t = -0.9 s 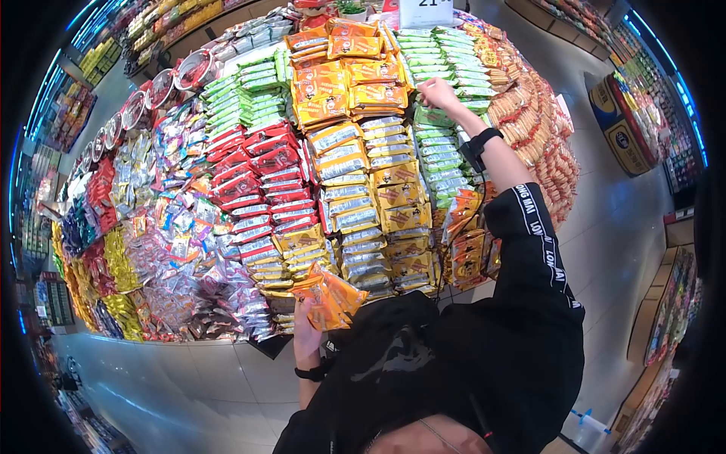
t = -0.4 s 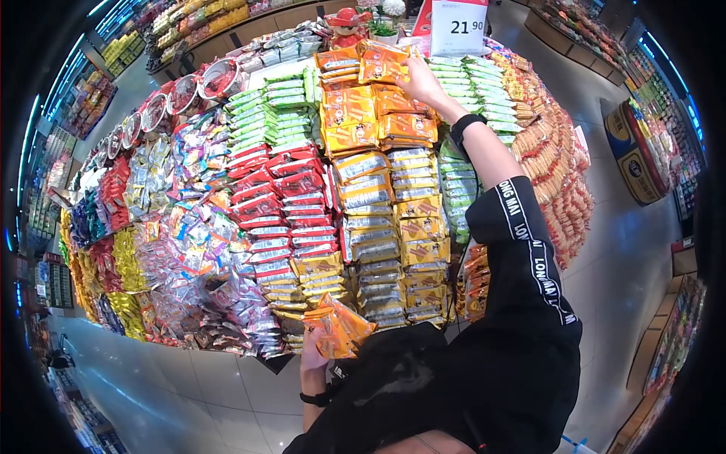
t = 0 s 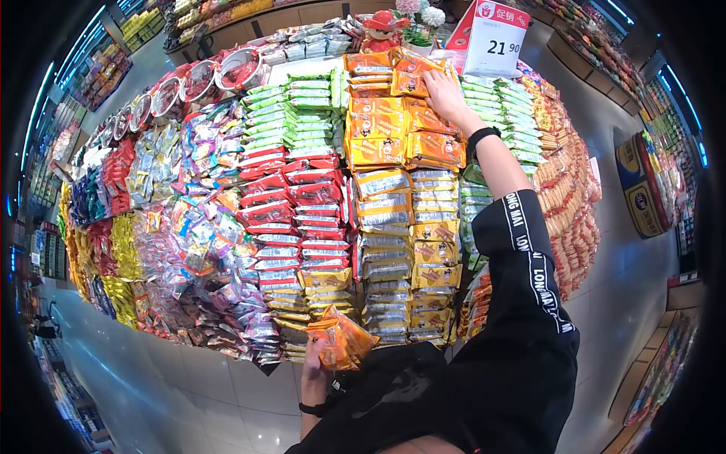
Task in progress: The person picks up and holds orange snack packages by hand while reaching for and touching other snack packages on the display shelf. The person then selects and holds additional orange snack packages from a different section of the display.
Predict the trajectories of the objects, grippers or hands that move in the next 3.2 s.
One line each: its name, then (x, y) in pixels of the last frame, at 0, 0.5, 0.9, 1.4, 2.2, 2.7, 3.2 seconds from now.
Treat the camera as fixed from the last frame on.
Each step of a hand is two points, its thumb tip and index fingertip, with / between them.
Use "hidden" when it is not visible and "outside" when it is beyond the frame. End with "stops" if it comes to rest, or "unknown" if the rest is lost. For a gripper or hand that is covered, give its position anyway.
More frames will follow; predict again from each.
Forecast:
orange snack package: (414, 76) (419, 68) (419, 68) (416, 66) (422, 67) (417, 62) (409, 62)
right hand: (430, 95)/(427, 78) (390, 105)/(386, 89) (390, 106)/(384, 92) (428, 76)/(433, 61) (441, 90)/(436, 83) (417, 80)/(417, 72) (421, 70)/(420, 63)

